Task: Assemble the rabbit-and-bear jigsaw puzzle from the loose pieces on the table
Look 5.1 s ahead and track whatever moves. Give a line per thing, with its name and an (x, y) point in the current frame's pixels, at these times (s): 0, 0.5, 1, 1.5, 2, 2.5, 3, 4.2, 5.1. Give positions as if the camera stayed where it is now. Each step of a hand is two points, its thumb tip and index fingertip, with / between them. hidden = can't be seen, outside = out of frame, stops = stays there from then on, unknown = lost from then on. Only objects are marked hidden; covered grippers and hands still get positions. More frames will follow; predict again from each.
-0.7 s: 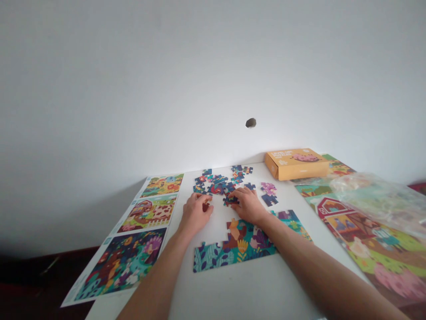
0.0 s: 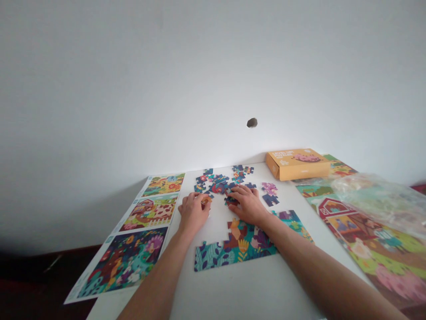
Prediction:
left hand: (207, 202)/(208, 197) (227, 217)/(234, 208) (227, 216)/(233, 207) (217, 210)/(228, 205) (197, 205)/(209, 194) (204, 201)/(206, 196) (207, 196)/(207, 198) (215, 194)/(221, 187) (221, 199)/(223, 195)
right hand: (231, 206)/(228, 195) (235, 197)/(238, 184) (234, 196)/(237, 184) (237, 196)/(236, 188) (242, 194)/(237, 190) (229, 207)/(230, 196) (230, 206)/(230, 197) (229, 204)/(229, 195) (229, 201)/(235, 189)

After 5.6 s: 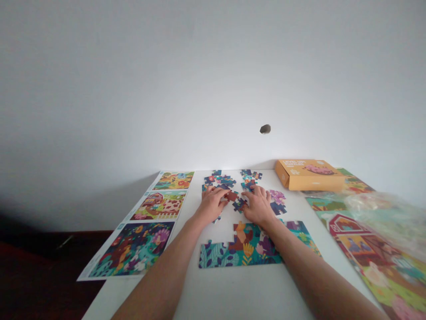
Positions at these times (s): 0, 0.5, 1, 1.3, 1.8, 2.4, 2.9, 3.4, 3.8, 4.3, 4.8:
reddish-brown puzzle piece: (232, 196) (228, 198) (229, 200) (226, 204) (225, 205) (226, 210) stops
left hand: (226, 201)/(231, 192) (219, 205)/(226, 190) (223, 204)/(228, 193) (219, 205)/(228, 194) (216, 200)/(222, 198) (219, 199)/(222, 201) (212, 199)/(218, 200) (211, 197)/(215, 198) (210, 197)/(213, 198) (206, 197)/(209, 196) (203, 198)/(209, 198)
right hand: (246, 205)/(242, 194) (239, 207)/(238, 196) (244, 206)/(238, 196) (238, 209)/(233, 199) (239, 206)/(233, 200) (239, 207)/(233, 203) (237, 208)/(233, 205) (243, 202)/(235, 199) (248, 211)/(238, 205) (248, 202)/(242, 200) (240, 209)/(228, 202)

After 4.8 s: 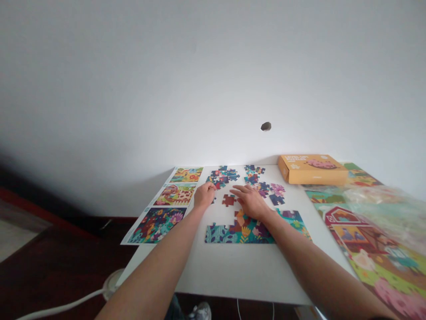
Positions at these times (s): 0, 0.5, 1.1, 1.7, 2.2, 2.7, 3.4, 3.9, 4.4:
reddish-brown puzzle piece: (229, 200) (226, 205) (229, 205) (225, 207) (229, 196) stops
left hand: (210, 190)/(215, 190) (211, 190)/(216, 191) (215, 191)/(221, 193) (219, 194)/(225, 195) (212, 189)/(213, 181) (203, 191)/(210, 181) (218, 190)/(215, 182) (227, 196)/(227, 187) (228, 199)/(234, 192)
right hand: (241, 200)/(231, 193) (234, 205)/(228, 202) (229, 207)/(227, 203) (231, 207)/(225, 204) (233, 201)/(231, 195) (243, 194)/(234, 193) (242, 195)/(235, 193) (241, 191)/(246, 183) (237, 192)/(243, 181)

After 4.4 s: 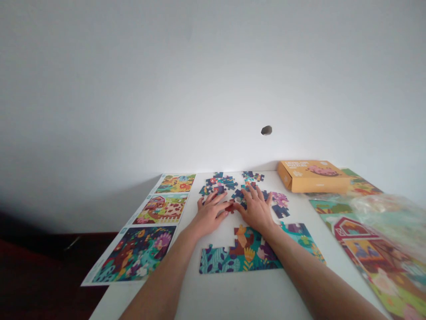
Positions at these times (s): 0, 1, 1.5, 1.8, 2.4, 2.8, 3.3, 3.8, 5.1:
reddish-brown puzzle piece: (230, 207) (224, 204) (224, 205) (223, 204) (223, 204) hidden hidden hidden (222, 204)
blue and orange puzzle piece: hidden (239, 201) (226, 232) (225, 236) (238, 213) (235, 213) hidden hidden hidden
left hand: (226, 212)/(233, 203) (222, 207)/(226, 199) (222, 207)/(226, 200) (222, 207)/(226, 200) (223, 207)/(226, 201) (229, 210)/(229, 213) (223, 201)/(223, 205) (221, 200)/(220, 201) (211, 196)/(211, 195)
right hand: (237, 203)/(242, 190) (243, 202)/(240, 193) (228, 221)/(222, 219) (227, 225)/(221, 223) (243, 202)/(234, 203) (237, 204)/(232, 205) (252, 203)/(250, 201) (243, 209)/(246, 199) (252, 200)/(252, 187)

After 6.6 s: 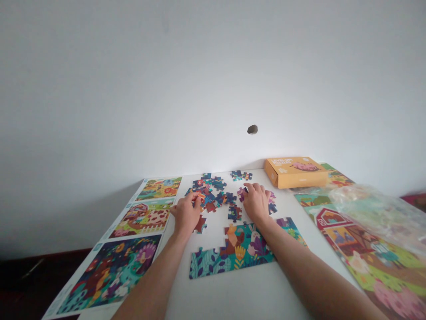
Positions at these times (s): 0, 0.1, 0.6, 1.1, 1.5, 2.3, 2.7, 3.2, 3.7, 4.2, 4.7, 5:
navy puzzle piece with yellow tab: hidden hidden hidden (230, 199) (216, 233) (217, 229) (223, 210) (229, 204) stops
dark purple puzzle piece: hidden hidden hidden hidden hidden hidden hidden hidden hidden (246, 193) (236, 194) (239, 193)
left hand: (198, 198)/(198, 195) (198, 198)/(199, 195) (199, 198)/(199, 196) (200, 197)/(201, 195) (200, 198)/(200, 196) (200, 199)/(201, 196) (201, 198)/(201, 197) (199, 196)/(198, 197) (198, 195)/(197, 195) (201, 198)/(201, 195) (242, 263)/(248, 229) (240, 263)/(247, 233)
right hand: (248, 191)/(245, 184) (244, 194)/(243, 185) (231, 211)/(235, 198) (231, 204)/(230, 194) (216, 243)/(215, 227) (217, 238)/(215, 226) (223, 217)/(223, 209) (236, 206)/(230, 201) (243, 200)/(245, 189) (246, 196)/(246, 191) (237, 195)/(237, 197) (239, 195)/(242, 193)

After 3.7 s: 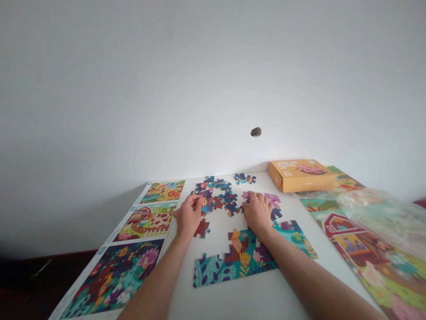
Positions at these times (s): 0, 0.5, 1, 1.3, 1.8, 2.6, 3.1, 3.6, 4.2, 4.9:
dark purple puzzle piece: hidden (250, 196) (240, 198) (243, 197) (241, 202) (236, 207) hidden hidden hidden hidden
left hand: (201, 199)/(200, 199) (204, 202)/(204, 199) (246, 271)/(252, 235) (244, 271)/(252, 239) (244, 271)/(247, 246) (216, 213)/(216, 203) (210, 209)/(212, 197) (208, 208)/(210, 198) (206, 214)/(216, 204) (190, 215)/(201, 207)
right hand: (246, 204)/(249, 193) (250, 200)/(250, 195) (241, 199)/(241, 201) (243, 199)/(246, 197) (240, 203)/(249, 193) (235, 212)/(233, 200) (225, 221)/(222, 207) (229, 217)/(223, 208) (232, 216)/(229, 210) (218, 240)/(210, 233)

